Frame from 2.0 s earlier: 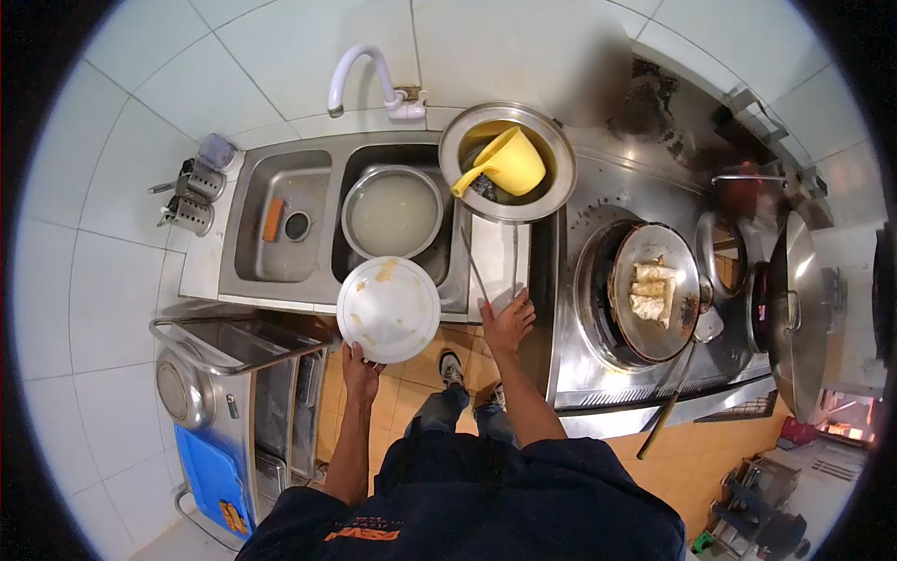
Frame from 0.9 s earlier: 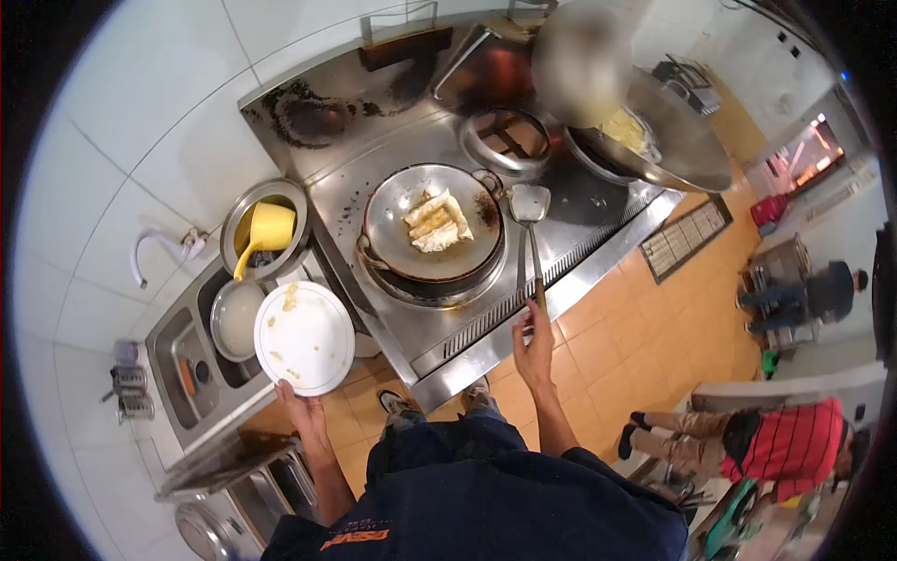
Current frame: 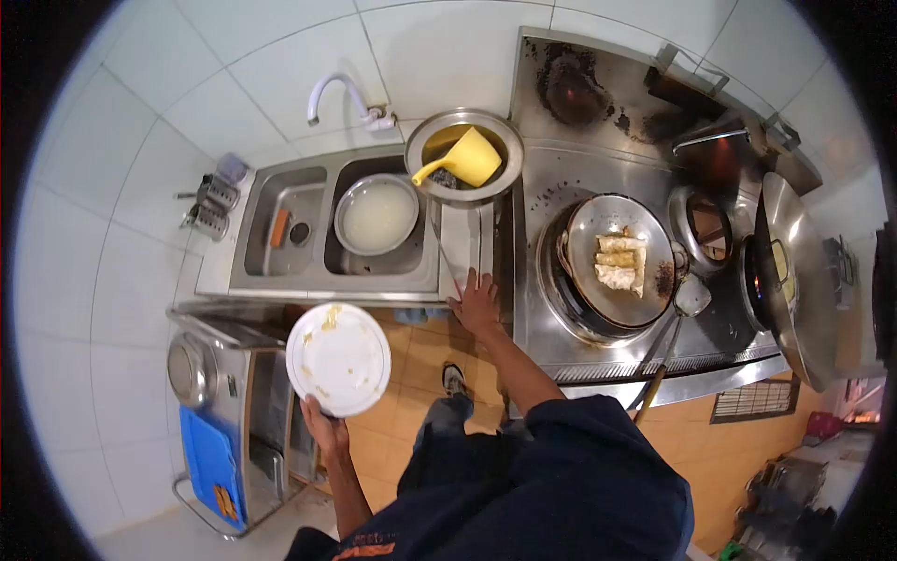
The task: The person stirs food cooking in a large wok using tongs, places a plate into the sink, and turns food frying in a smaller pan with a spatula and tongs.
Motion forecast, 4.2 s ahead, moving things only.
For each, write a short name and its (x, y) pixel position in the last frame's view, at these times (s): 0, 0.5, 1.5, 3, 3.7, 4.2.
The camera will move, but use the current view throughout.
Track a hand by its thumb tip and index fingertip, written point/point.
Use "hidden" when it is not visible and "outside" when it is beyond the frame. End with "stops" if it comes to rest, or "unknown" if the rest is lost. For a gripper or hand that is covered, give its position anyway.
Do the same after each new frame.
white round plate: (338, 359) (345, 349) (557, 372) (600, 367) (597, 397) (579, 381)
metal tongs with red handle: (465, 272) (478, 288) (816, 334) (815, 302) (793, 283) (809, 314)
left hand: (310, 397)/(310, 385) (316, 388)/(317, 374) (546, 434)/(524, 414) (607, 431)/(574, 416) (605, 458)/(574, 444) (582, 442)/(554, 425)
right hand: (455, 301)/(475, 271) (476, 331)/(495, 297) (816, 345)/(823, 353) (818, 313)/(819, 323) (795, 287)/(794, 295) (809, 323)/(812, 329)

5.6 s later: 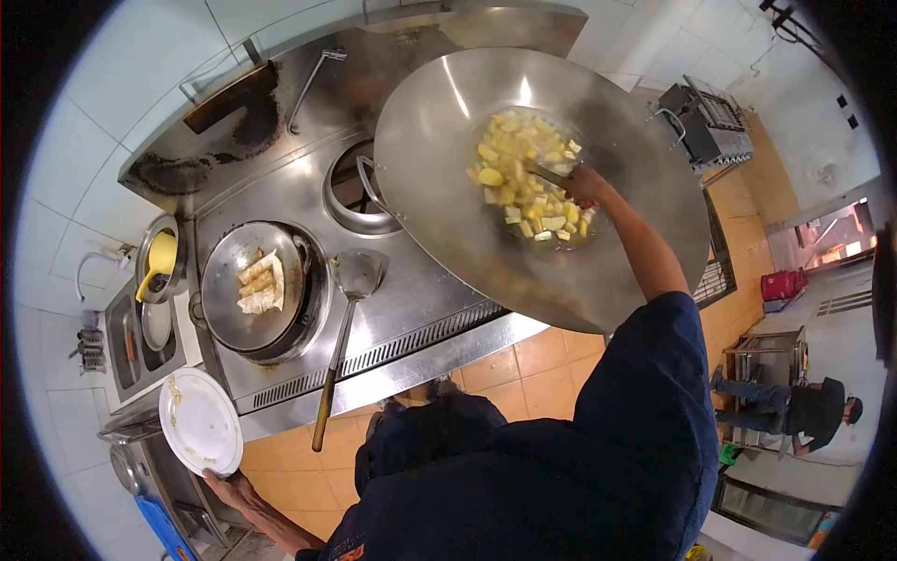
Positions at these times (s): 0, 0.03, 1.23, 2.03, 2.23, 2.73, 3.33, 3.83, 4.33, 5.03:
white round plate: (200, 422) (201, 421) (201, 421) (201, 424) (202, 412) (202, 403) (204, 409) stops
metal tongs with red handle: (554, 178) (551, 175) (570, 150) (534, 182) (572, 181) (594, 218) (550, 202) (546, 212) (554, 220) (552, 224)
left hand: (203, 468)/(202, 456) (203, 467)/(202, 455) (203, 467)/(202, 456) (204, 469)/(202, 457) (203, 457)/(202, 445) (200, 447)/(200, 436) (203, 455)/(205, 443) stops
right hand: (562, 188)/(572, 197) (558, 182)/(569, 194) (575, 160)/(586, 169) (555, 189)/(560, 192) (590, 190)/(599, 197) (613, 221)/(621, 222) (571, 211)/(575, 212) (571, 220)/(575, 222) (580, 230)/(583, 232) (575, 233)/(586, 243)

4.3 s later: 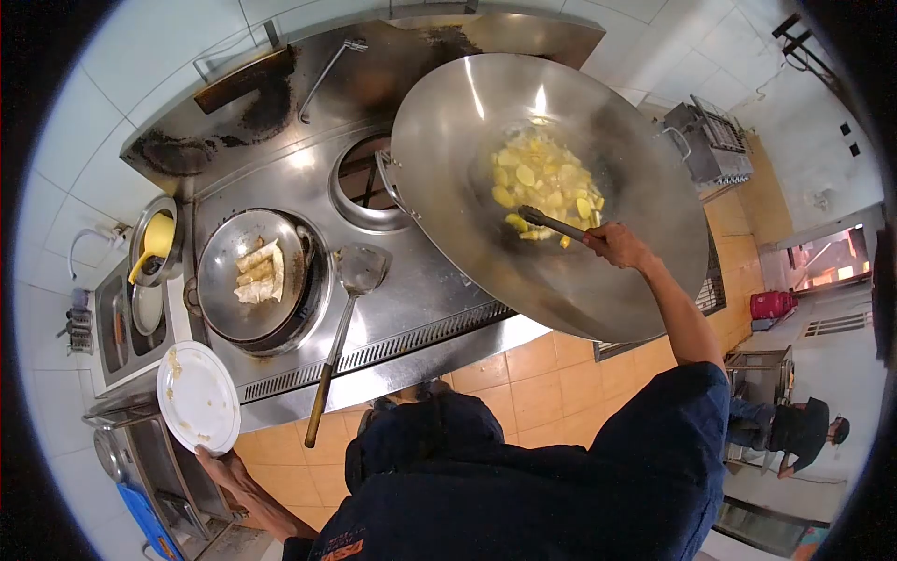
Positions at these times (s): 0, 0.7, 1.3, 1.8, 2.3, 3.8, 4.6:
metal tongs with red handle: (562, 229) (559, 232) (568, 228) (572, 214) (560, 186) (541, 174) (543, 180)
right hand: (587, 240)/(589, 242) (581, 243)/(591, 253) (593, 239)/(602, 252) (596, 226)/(600, 239) (572, 193)/(582, 201) (550, 181)/(558, 184) (552, 191)/(560, 185)

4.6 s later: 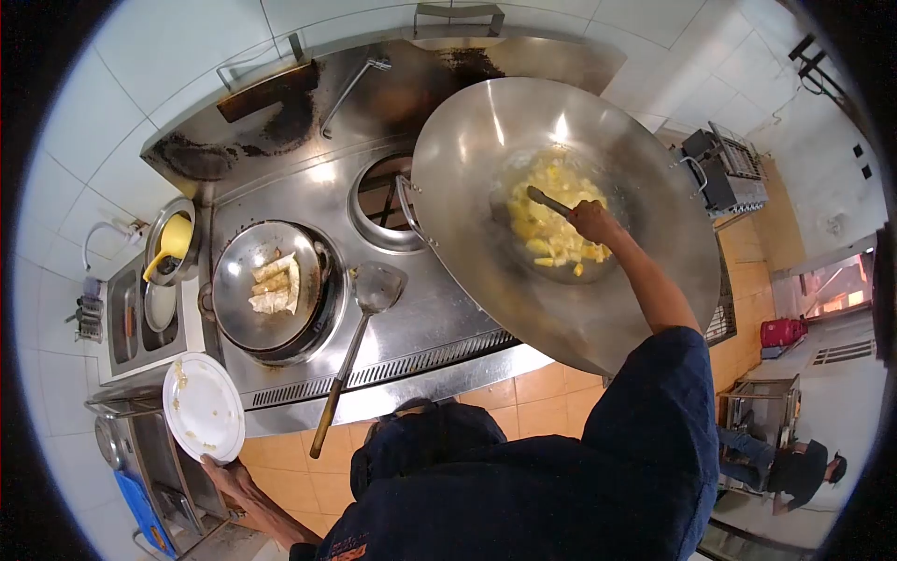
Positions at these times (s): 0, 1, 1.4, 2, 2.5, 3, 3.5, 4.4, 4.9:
metal tongs with red handle: (561, 209) (552, 219) (552, 215) (624, 225) (601, 225) (586, 195) (626, 240) (643, 260) (597, 205)
left hand: (202, 455)/(200, 444) (201, 465)/(199, 454) (200, 465)/(201, 455) (201, 464)/(199, 453) (199, 460)/(196, 449) (198, 457)/(196, 447) (200, 445)/(199, 433) (200, 438)/(199, 425) (198, 448)/(197, 436)
right hand: (569, 221)/(577, 215) (565, 226)/(566, 231) (563, 222)/(567, 233) (634, 228)/(642, 247) (603, 226)/(612, 245) (603, 207)/(607, 226) (630, 242)/(636, 258) (651, 256)/(663, 273) (612, 216)/(617, 229)

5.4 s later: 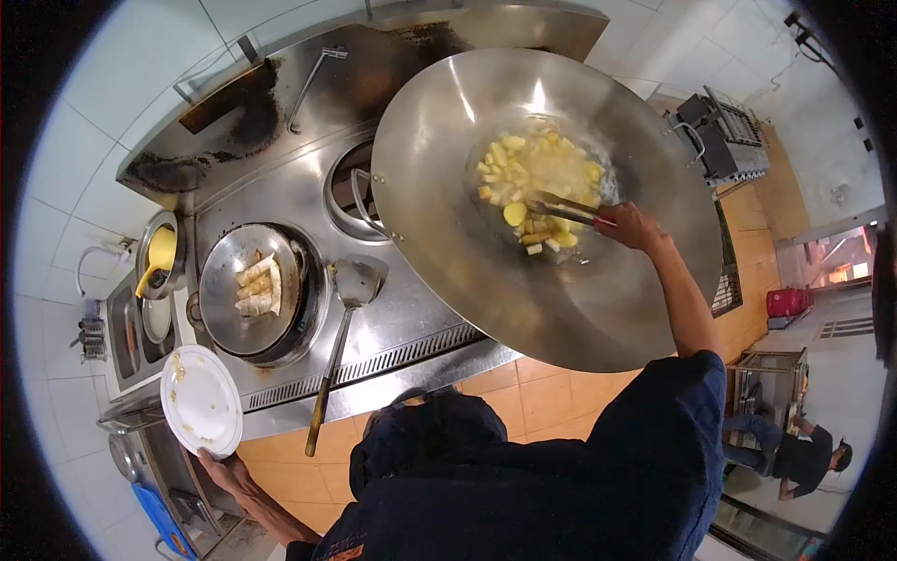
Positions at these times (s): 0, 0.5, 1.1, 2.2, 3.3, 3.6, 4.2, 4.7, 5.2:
white round plate: (202, 403) (200, 400) (201, 397) (202, 410) (213, 384) (219, 375) (228, 366) stops
metal tongs with red handle: (576, 212) (580, 210) (584, 205) (582, 193) (562, 203) (622, 187) (561, 190) (614, 213) (591, 204)
left hand: (199, 448)/(197, 436) (196, 447)/(195, 435) (197, 442)/(197, 431) (201, 457)/(200, 444) (205, 432)/(205, 418) (208, 422)/(210, 407) (214, 411)/(216, 400) stops
right hand: (599, 224)/(605, 219) (607, 220)/(612, 237) (624, 212)/(608, 229) (586, 196)/(592, 214) (577, 207)/(583, 222) (621, 196)/(629, 210) (573, 196)/(586, 212) (618, 218)/(629, 234) (604, 217)/(613, 228)

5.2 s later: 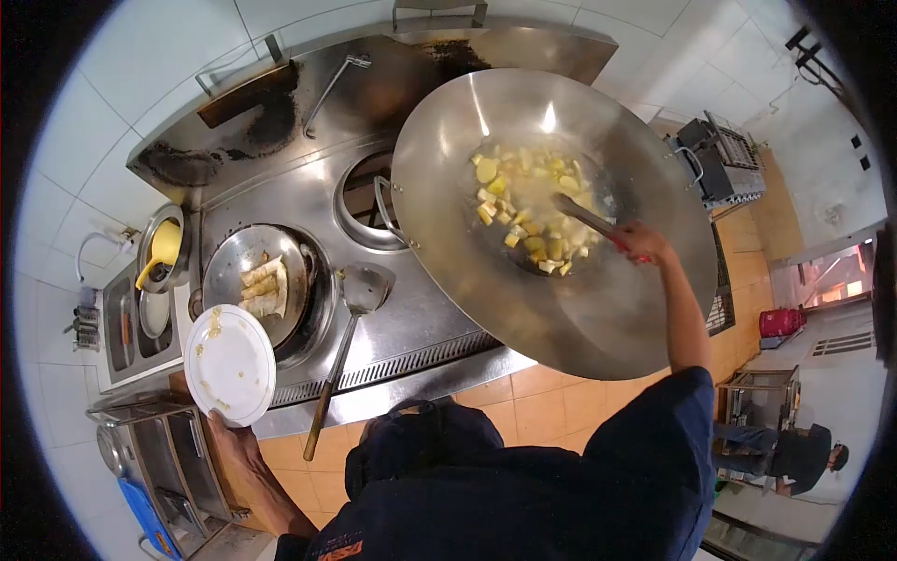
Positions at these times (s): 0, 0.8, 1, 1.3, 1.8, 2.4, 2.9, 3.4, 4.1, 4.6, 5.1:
white round plate: (230, 365) (223, 402) (217, 425) (216, 432) (195, 432) (160, 417) (128, 378) (133, 330) (151, 305) (146, 305) (139, 314)
metal tongs with red handle: (596, 223) (549, 177) (569, 185) (616, 221) (655, 276) (185, 348) (189, 325) (193, 325) stops
left hand: (209, 410)/(212, 399) (216, 447)/(216, 433) (218, 466)/(216, 451) (217, 465)/(216, 453) (192, 451)/(195, 443) (167, 441)/(169, 434) (132, 399)/(135, 394) (132, 348)/(135, 344) (146, 319)/(148, 323) (142, 326)/(143, 323) (151, 383)/(150, 378)
right hand: (608, 236)/(615, 246) (569, 207)/(573, 206) (589, 203)/(597, 202) (620, 228)/(628, 227) (642, 276)/(623, 285) (186, 399)/(198, 381) (182, 355)/(191, 347) (184, 347)/(192, 334) (173, 353)/(182, 341) (182, 388)/(184, 378) (313, 408)/(333, 406)

